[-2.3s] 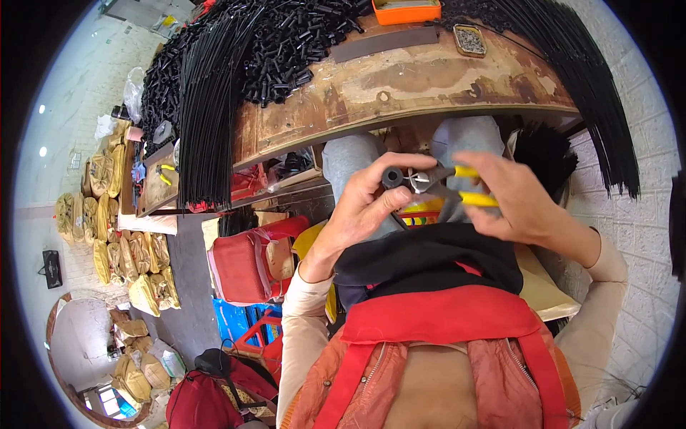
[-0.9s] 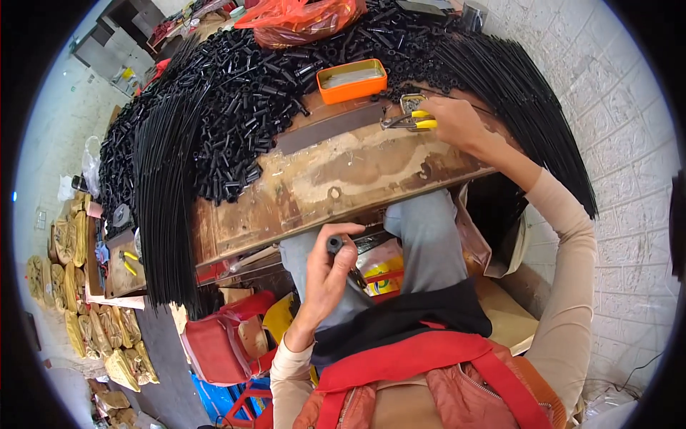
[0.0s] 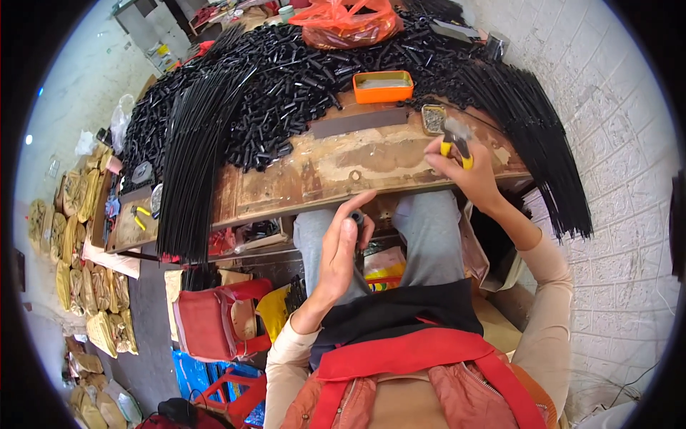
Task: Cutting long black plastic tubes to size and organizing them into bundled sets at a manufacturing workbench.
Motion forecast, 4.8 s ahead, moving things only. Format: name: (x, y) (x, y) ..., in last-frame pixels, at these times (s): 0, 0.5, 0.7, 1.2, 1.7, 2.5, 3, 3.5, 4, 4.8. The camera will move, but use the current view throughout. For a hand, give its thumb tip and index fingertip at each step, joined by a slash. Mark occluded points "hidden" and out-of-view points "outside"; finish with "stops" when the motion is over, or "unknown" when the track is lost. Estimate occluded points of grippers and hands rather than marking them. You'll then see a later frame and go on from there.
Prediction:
yellow-handled cutting pliers: (456, 145) (422, 216) (421, 227) (420, 223) (414, 225) (426, 248) (427, 256) (432, 256) (492, 144) (494, 152)
black rib assembly with tubular plastic hub: (356, 221) (373, 232) (377, 231) (376, 227) (378, 230) (375, 226) (378, 238) (389, 238) hidden hidden
left hand: (351, 220)/(368, 194) (361, 227)/(391, 208) (365, 227)/(394, 208) (367, 224)/(394, 205) (370, 226)/(393, 203) (364, 219)/(388, 230) (370, 237)/(388, 241) (386, 232)/(404, 239) unknown
right hand: (430, 158)/(431, 153) (398, 232)/(396, 229) (398, 233)/(395, 228) (397, 229)/(395, 224) (396, 230)/(396, 221) (434, 253)/(416, 237) (431, 267)/(442, 278) (439, 269)/(433, 258) (496, 145)/(499, 132) (518, 148)/(519, 144)

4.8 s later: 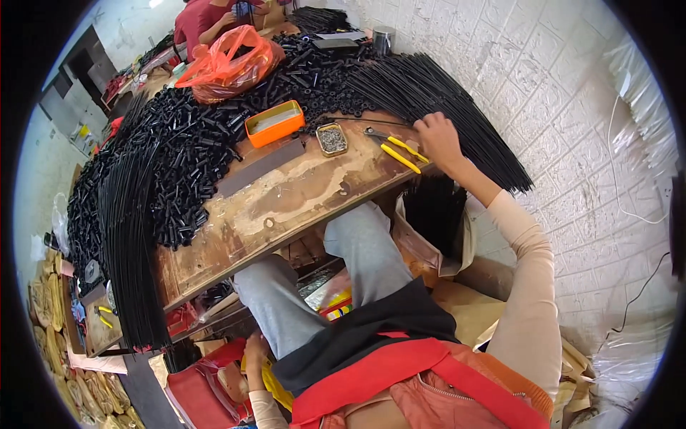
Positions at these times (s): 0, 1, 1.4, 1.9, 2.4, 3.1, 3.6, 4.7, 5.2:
small bundle of thin black rods: hidden (432, 94) (402, 46) (256, 226) (246, 237) (243, 253) (278, 221) (251, 264) (241, 236)
left hand: (263, 340)/(262, 336) (279, 320)/(279, 306) (305, 281)/(312, 268) (251, 248)/(277, 244) (255, 262)/(279, 243) (269, 288)/(280, 248) (300, 251)/(311, 225) (272, 271)/(281, 246) (237, 230)/(248, 209)
right hand: (421, 133)/(422, 129) (425, 94)/(435, 100) (384, 30)/(392, 48) (256, 194)/(254, 211) (201, 48)/(173, 91) (376, 86)/(380, 84) (413, 104)/(416, 102) (202, 212)/(227, 212) (275, 52)/(283, 74)

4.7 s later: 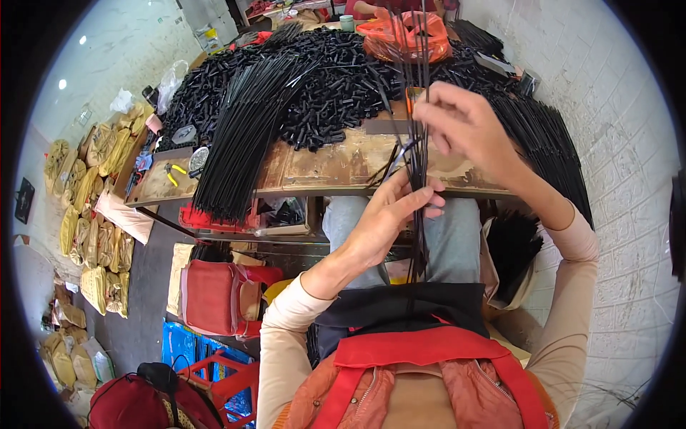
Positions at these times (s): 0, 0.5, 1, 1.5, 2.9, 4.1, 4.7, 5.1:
small bundle of thin black rods: (418, 172) (400, 158) (433, 165) (433, 169) (403, 148) (405, 136) (408, 128) (405, 143)
left hand: (429, 186)/(435, 178) (402, 150)/(416, 143) (431, 175)/(452, 167) (426, 164)/(445, 173) (407, 163)/(413, 152) (415, 174)/(423, 150) (413, 155)/(415, 126) (407, 139)/(411, 125)
right hand: (421, 111)/(429, 125) (497, 55)/(492, 70) (449, 64)/(423, 68) (442, 118)/(409, 112) (398, 193)/(391, 184) (423, 102)/(428, 101) (434, 93)/(431, 91) (455, 147)/(425, 120)

